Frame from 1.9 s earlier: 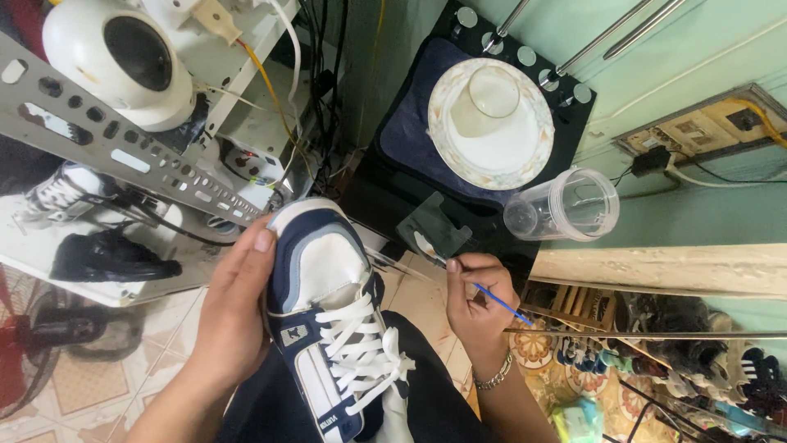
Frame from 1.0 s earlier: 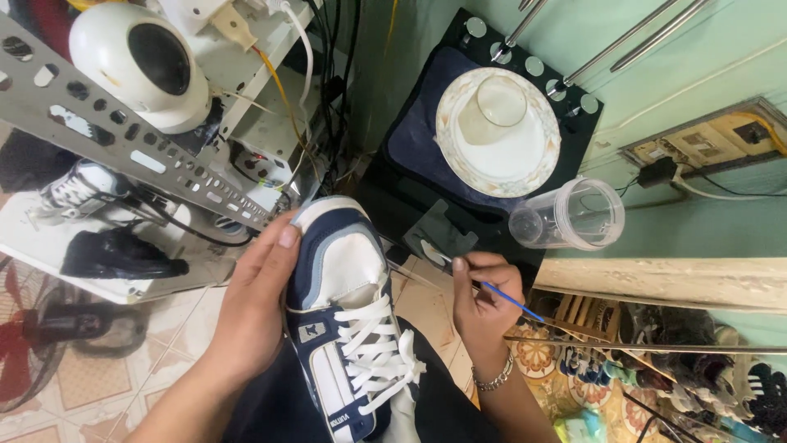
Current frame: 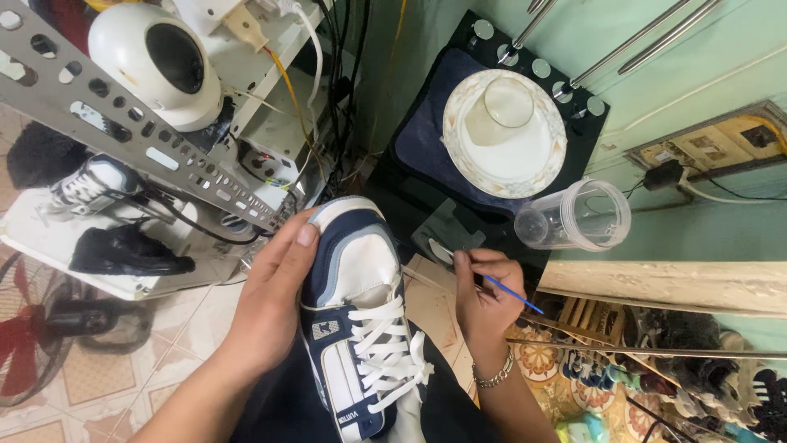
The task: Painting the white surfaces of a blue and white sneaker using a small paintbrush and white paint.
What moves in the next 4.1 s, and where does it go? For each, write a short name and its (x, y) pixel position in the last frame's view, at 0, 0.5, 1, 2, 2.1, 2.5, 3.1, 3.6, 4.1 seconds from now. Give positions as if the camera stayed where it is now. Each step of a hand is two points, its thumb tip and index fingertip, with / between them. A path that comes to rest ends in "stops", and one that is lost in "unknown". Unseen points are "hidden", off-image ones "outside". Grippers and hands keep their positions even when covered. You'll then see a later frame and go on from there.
blue and white sneaker: (359, 320) (374, 332) (362, 338) (363, 340) (364, 341) (366, 342) (364, 349) (334, 353) (292, 362)
small blue paintbrush: (492, 281) (528, 357) (509, 365) (501, 367) (512, 366) (507, 367) (489, 376) (465, 405) (370, 413)
left hand: (308, 231)/(341, 215) (334, 244)/(373, 223) (324, 248)/(372, 222) (325, 251)/(373, 225) (325, 253)/(375, 227) (330, 253)/(375, 228) (325, 257)/(370, 233) (288, 259)/(338, 235) (235, 270)/(286, 240)
right hand: (459, 257)/(478, 267) (496, 334)/(533, 349) (455, 332)/(498, 345) (435, 339)/(472, 350) (451, 326)/(484, 338) (452, 326)/(479, 340) (422, 348)/(465, 365) (389, 368)/(418, 389) (327, 365)/(345, 393)

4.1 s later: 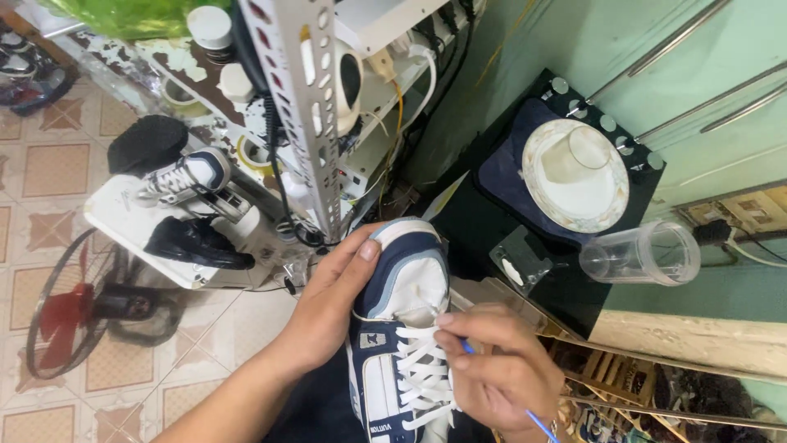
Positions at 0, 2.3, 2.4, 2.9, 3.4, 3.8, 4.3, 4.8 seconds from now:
blue and white sneaker: (403, 332) (290, 262) (274, 267) (103, 245) (245, 250) (263, 240) (252, 212) (244, 198)
blue and white sneaker: (187, 177) (187, 177) (187, 177) (187, 177) (187, 177) (229, 191) (181, 196) (115, 256)
left hand: (371, 246)/(402, 231) (218, 257)/(268, 234) (210, 269)/(247, 247) (134, 312)/(161, 262) (164, 225)/(197, 212) (224, 198)/(221, 213) (154, 198)/(171, 205) (97, 261)/(118, 264)
right hand: (443, 334)/(473, 351) (392, 303)/(382, 288) (357, 296)/(347, 280) (216, 271)/(221, 253) (268, 287)/(282, 264) (270, 275)/(301, 258) (258, 246)/(296, 228) (248, 223)/(294, 213)

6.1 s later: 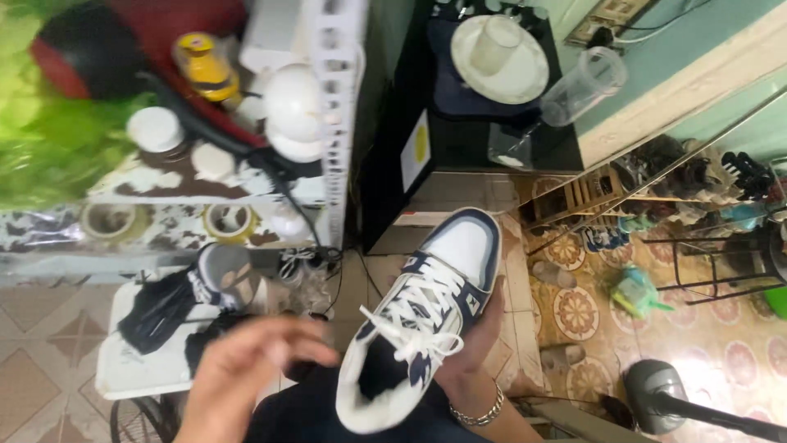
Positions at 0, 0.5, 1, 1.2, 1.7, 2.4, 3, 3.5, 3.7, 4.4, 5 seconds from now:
blue and white sneaker: (424, 314) (510, 286) (498, 241) (500, 211) (493, 176) (499, 172) (500, 176) (513, 162) (534, 148) (548, 165) (582, 135)
small blue paintbrush: hidden (570, 278) (576, 155) (563, 141) (556, 144) (554, 134) (543, 138) (567, 130) (623, 118) (622, 80) (621, 68)
left hand: (294, 356)/(324, 324) (461, 219)/(478, 210) (439, 185)/(474, 174) (444, 160)/(484, 152) (440, 132)/(465, 133) (440, 131)/(465, 127) (443, 133)/(468, 128) (463, 119)/(484, 110) (499, 106)/(510, 95) (514, 112)/(508, 103) (583, 121)/(551, 62)
right hand: (501, 279)/(431, 253) (550, 237)/(497, 248) (554, 152)/(565, 143) (538, 139)/(557, 133) (524, 148)/(542, 140) (523, 136)/(541, 130) (508, 140)/(527, 135) (546, 125)/(560, 131) (599, 113)/(616, 113) (620, 70)/(612, 87) (630, 58)/(623, 64)

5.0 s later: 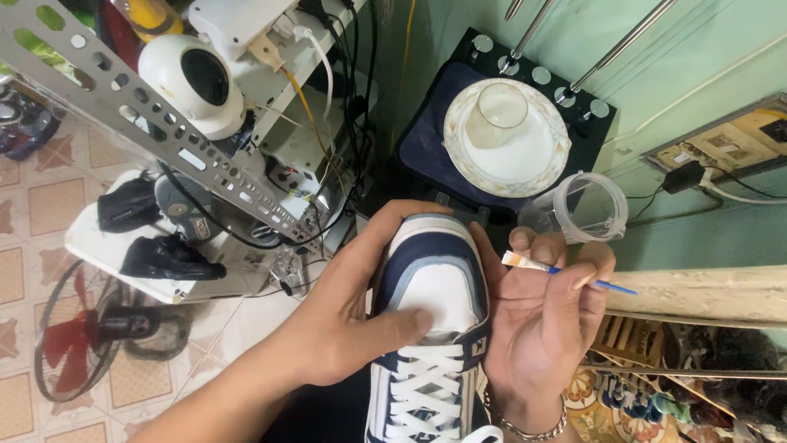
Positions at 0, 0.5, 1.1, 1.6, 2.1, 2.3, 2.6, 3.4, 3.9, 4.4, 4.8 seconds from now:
blue and white sneaker: (430, 332) (423, 331) (428, 331) (434, 333) (437, 336) (435, 335) (431, 335) (429, 335) (429, 335) (386, 322) (396, 327)
small blue paintbrush: (568, 274) (551, 279) (593, 371) (573, 369) (565, 377) (571, 376) (567, 377) (530, 378) (534, 381) (553, 306) (503, 308)
left hand: (430, 317)/(447, 220) (392, 241)/(440, 214) (408, 234)/(449, 219) (437, 243)/(468, 221) (438, 247)/(465, 220) (436, 249)/(462, 221) (433, 247)/(459, 222) (432, 247)/(459, 223) (430, 246)/(457, 223) (344, 227)/(398, 242) (362, 231)/(422, 250)
right hand: (583, 270)/(578, 272) (558, 274)/(553, 277) (563, 345)/(593, 358) (518, 337)/(561, 343) (503, 345)/(552, 350) (521, 341)/(569, 353) (512, 342)/(564, 353) (484, 343)/(533, 356) (484, 342)/(535, 356) (519, 279)/(541, 289) (476, 277)/(491, 292)

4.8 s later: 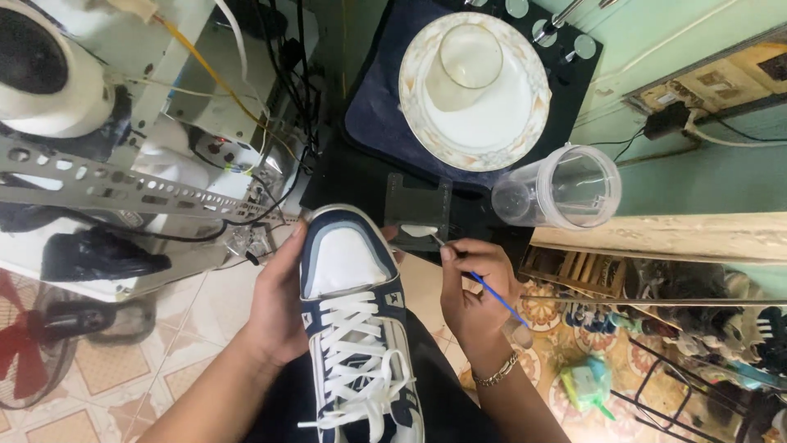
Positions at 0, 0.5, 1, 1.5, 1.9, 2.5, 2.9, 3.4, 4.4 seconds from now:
blue and white sneaker: (357, 322) (362, 322) (360, 321) (372, 349) (370, 367) (368, 374) (370, 378) (367, 374) (371, 361)
small blue paintbrush: (477, 279) (477, 280) (534, 294) (528, 370) (525, 397) (500, 418) (515, 415) (538, 392) (516, 387)
left hand: (300, 216)/(379, 227) (312, 216)/(382, 226) (310, 215)/(386, 226) (333, 249)/(394, 225) (334, 267)/(393, 245) (332, 275)/(390, 252) (331, 278)/(388, 257) (332, 280)/(387, 259) (330, 270)/(388, 243)
right hand: (445, 247)/(462, 263) (438, 249)/(456, 262) (505, 272)/(524, 286) (460, 333)/(513, 339) (458, 348)/(519, 369) (456, 372)/(522, 401) (448, 373)/(514, 402) (484, 353)/(556, 386) (468, 353)/(532, 372)

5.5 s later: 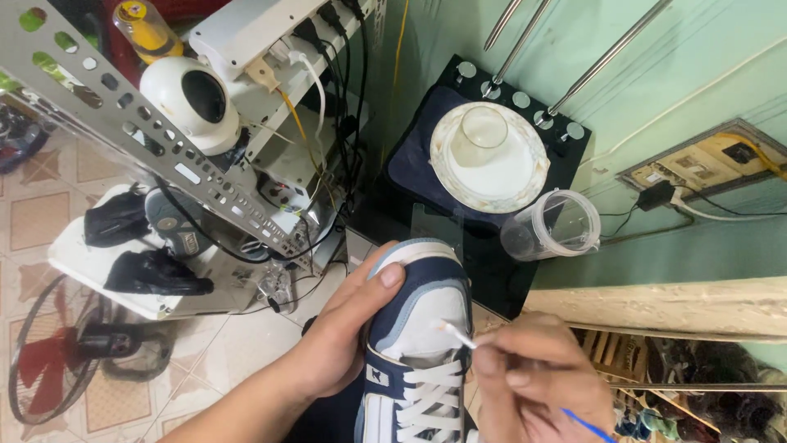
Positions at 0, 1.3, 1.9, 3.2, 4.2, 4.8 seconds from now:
small blue paintbrush: (529, 384) (533, 396) (546, 386) (531, 379) (491, 367) (489, 364)
right hand: (480, 354)/(525, 369) (487, 357)/(538, 375) (491, 348)/(541, 362) (494, 348)/(545, 363) (462, 362)/(506, 377) (457, 354)/(498, 370)

